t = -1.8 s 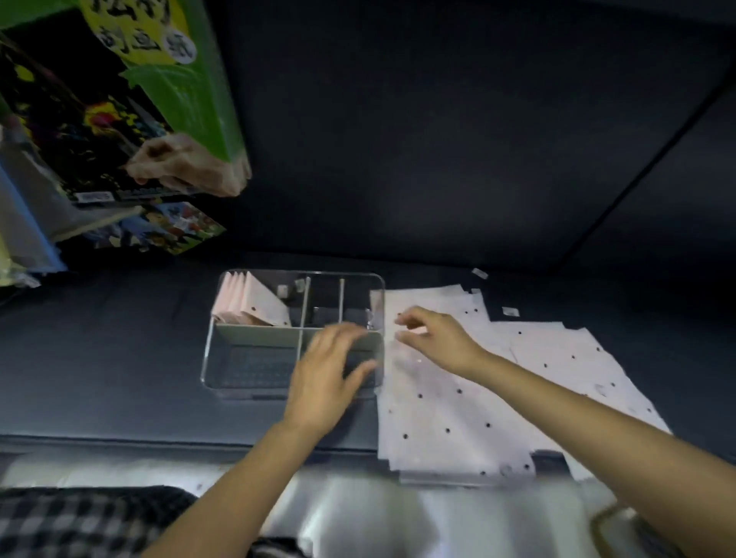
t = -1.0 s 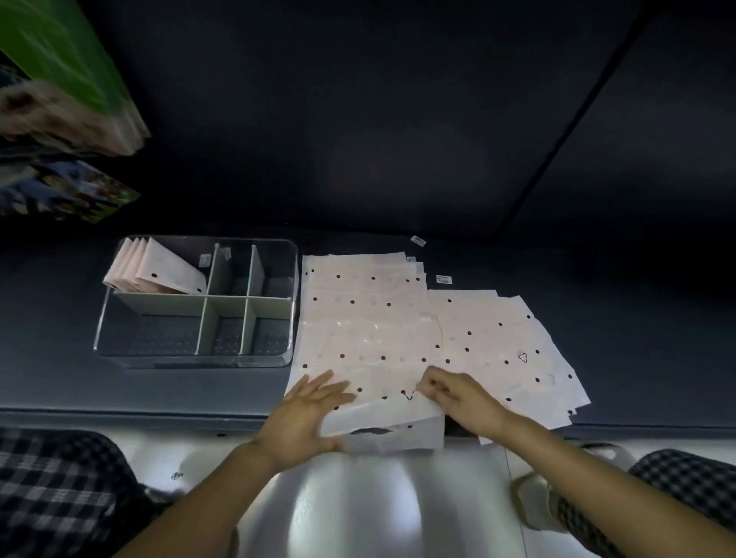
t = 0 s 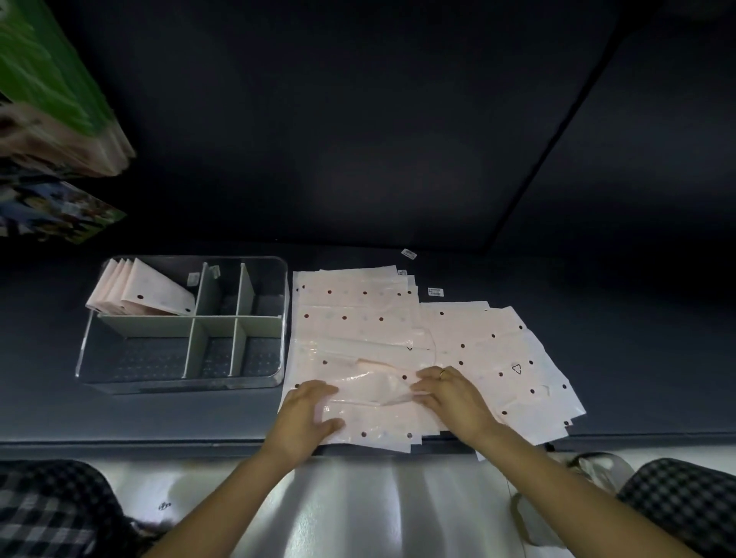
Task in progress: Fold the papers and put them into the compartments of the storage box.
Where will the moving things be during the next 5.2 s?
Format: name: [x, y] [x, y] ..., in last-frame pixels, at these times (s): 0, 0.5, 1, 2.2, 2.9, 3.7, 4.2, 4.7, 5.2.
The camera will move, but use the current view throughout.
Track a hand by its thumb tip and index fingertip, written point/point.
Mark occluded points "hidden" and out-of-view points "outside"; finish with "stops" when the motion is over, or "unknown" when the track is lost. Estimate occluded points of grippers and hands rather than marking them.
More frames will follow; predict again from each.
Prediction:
pink polka-dot paper bag: [366, 374] [383, 301] [384, 322] [365, 396] [361, 391] [363, 374] [365, 378] [364, 384] [377, 415]
left hand: [343, 416]/[336, 383] [323, 275]/[338, 268] [323, 371]/[346, 375] [360, 487]/[347, 416] [307, 429]/[330, 413] [369, 425]/[354, 373] [368, 433]/[357, 376] [374, 424]/[363, 393] [362, 423]/[356, 432]
right hand: [413, 394]/[407, 378] [452, 244]/[438, 254] [479, 383]/[466, 378] [408, 366]/[418, 370] [424, 433]/[409, 411] [411, 368]/[426, 359] [383, 403]/[394, 356] [425, 406]/[417, 413] [395, 427]/[391, 411]

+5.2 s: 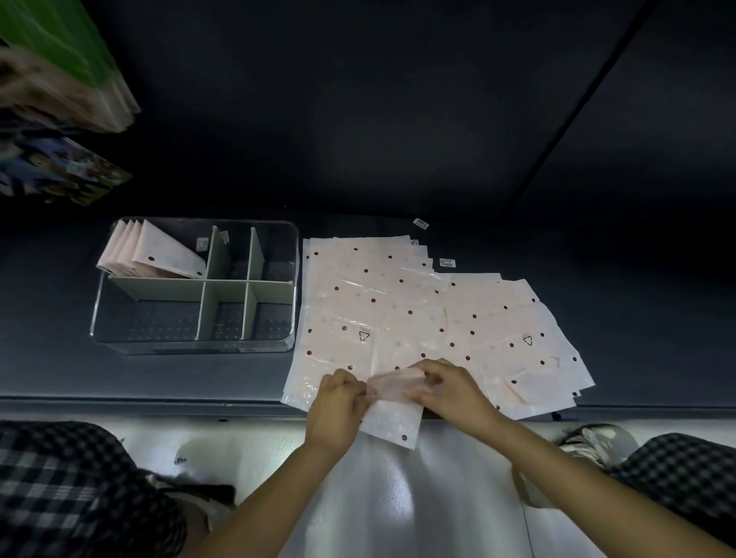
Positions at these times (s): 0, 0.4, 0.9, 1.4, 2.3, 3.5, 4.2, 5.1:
pink polka-dot paper bag: [389, 380] [395, 370] [388, 386] [395, 366] [298, 305] [165, 259] stops
pink polka-dot paper bag: hidden hidden hidden [342, 372] [342, 372] [342, 372] [342, 372] [386, 367]
left hand: [372, 389]/[366, 397] [377, 375]/[370, 358] [410, 445]/[413, 389] [392, 391]/[388, 372] [274, 287]/[270, 289] [120, 269]/[136, 250] [206, 282]/[220, 269] [339, 377]/[350, 361]
right hand: [406, 393]/[402, 377] [406, 372]/[422, 384] [387, 361]/[370, 351] [394, 349]/[398, 329] [294, 306]/[290, 267] [129, 230]/[145, 256] [293, 310]/[291, 297] [438, 371]/[437, 381]

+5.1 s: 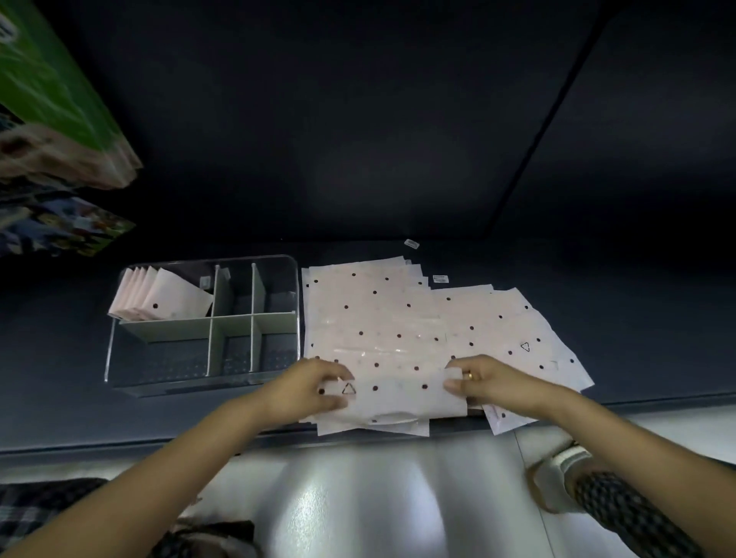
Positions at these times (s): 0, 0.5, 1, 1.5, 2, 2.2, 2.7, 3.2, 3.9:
pink polka-dot paper bag: [391, 385] [380, 354] [378, 366] [381, 365] [386, 357] [391, 366] [383, 359] [382, 369] [391, 379]
left hand: [347, 399]/[357, 382] [374, 423]/[380, 374] [380, 442]/[377, 384] [370, 407]/[367, 386] [363, 395]/[366, 362] [353, 391]/[360, 380] [392, 412]/[390, 364] [387, 429]/[377, 377] [377, 407]/[388, 402]
right hand: [441, 385]/[441, 394] [434, 324]/[433, 329] [394, 444]/[395, 401] [427, 423]/[425, 394] [438, 375]/[427, 377] [442, 367]/[438, 373] [424, 335]/[424, 321] [429, 399]/[424, 367] [400, 426]/[391, 410]

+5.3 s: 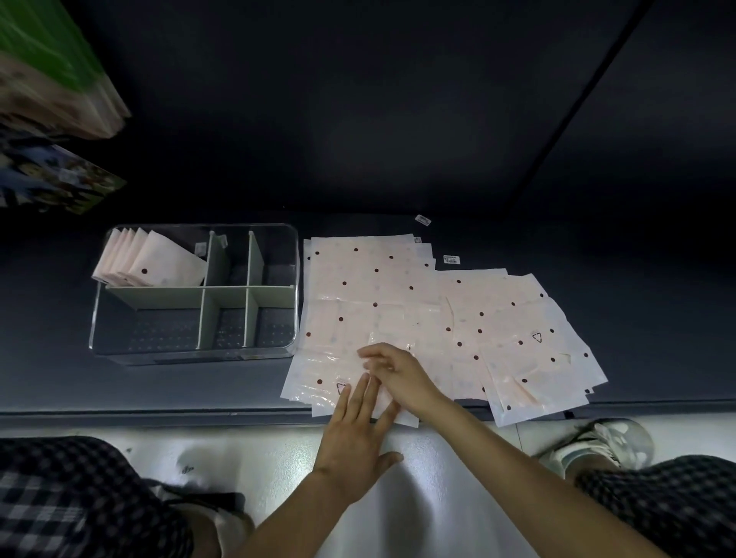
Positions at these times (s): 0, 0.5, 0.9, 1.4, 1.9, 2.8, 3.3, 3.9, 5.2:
pink polka-dot paper bag: [385, 374] [389, 363] [390, 360] [307, 329] [197, 305] [170, 261] stops
pink polka-dot paper bag: hidden hidden [350, 363] [350, 363] [350, 363] [350, 363] [350, 363] [360, 362] [374, 344]
left hand: [405, 445]/[399, 387] [399, 400]/[398, 389] [384, 382]/[363, 343] [261, 333]/[257, 334] [144, 277]/[162, 253] [124, 270]/[132, 250] [178, 262]/[183, 247] [329, 425]/[332, 374] [335, 420]/[339, 418]
right hand: [373, 363]/[357, 355] [383, 353]/[381, 324] [396, 339]/[408, 340] [315, 333]/[321, 303] [183, 292]/[187, 286] [140, 237]/[153, 261] [202, 258]/[197, 255] [404, 406]/[404, 406] [452, 371]/[432, 357]

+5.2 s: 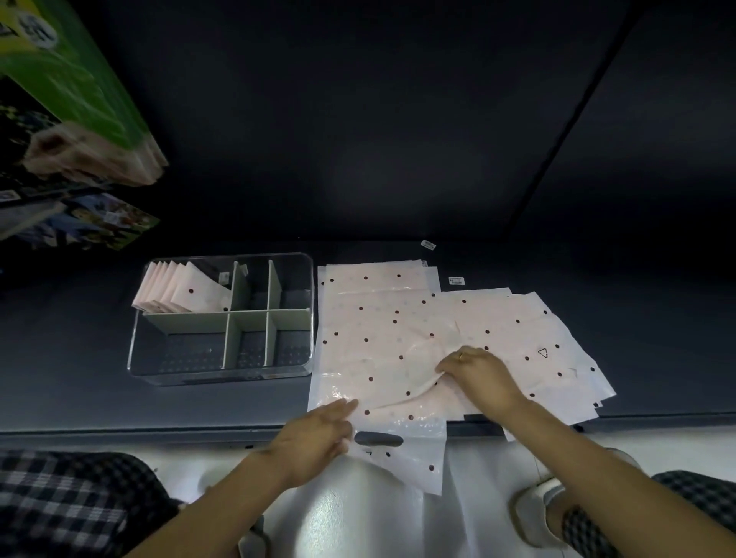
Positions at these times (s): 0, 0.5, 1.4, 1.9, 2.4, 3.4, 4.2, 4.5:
pink polka-dot paper bag: [385, 362] [395, 369] [381, 355] [384, 346] [390, 382] [375, 376] [395, 381] [389, 388]
left hand: [350, 435]/[353, 433] [355, 387]/[348, 391] [386, 403]/[381, 359] [381, 387]/[379, 354] [349, 400]/[356, 401] [381, 423]/[367, 371] [396, 423]/[386, 390] [397, 422]/[398, 404]
right hand: [460, 387]/[441, 373] [515, 387]/[527, 373] [417, 355]/[418, 340] [444, 405]/[419, 371] [429, 395]/[427, 399] [390, 390]/[388, 352] [419, 377]/[423, 377] [408, 410]/[423, 428]

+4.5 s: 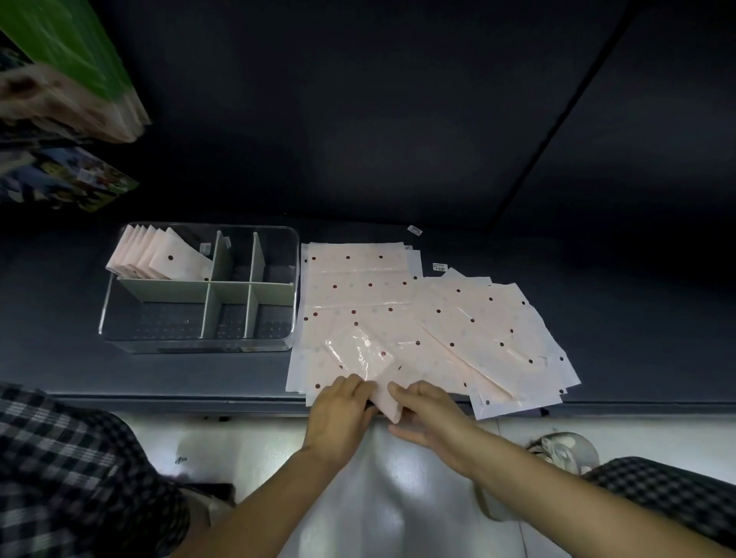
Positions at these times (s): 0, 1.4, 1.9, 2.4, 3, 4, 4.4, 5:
pink polka-dot paper bag: [368, 366] [360, 356] [350, 329] [253, 297] [205, 246] [186, 256] stops
left hand: [375, 398]/[376, 381] [362, 390]/[354, 345] [330, 339]/[344, 320] [229, 299]/[200, 309] [149, 287]/[145, 249] [143, 267]/[134, 226] [305, 334]/[323, 309] [330, 421]/[345, 374]
right hand: [386, 386]/[400, 404] [360, 357]/[378, 369] [354, 328]/[369, 341] [208, 292]/[221, 282] [192, 222]/[198, 234] [170, 248]/[172, 259] [352, 336]/[356, 312] [410, 383]/[405, 377]

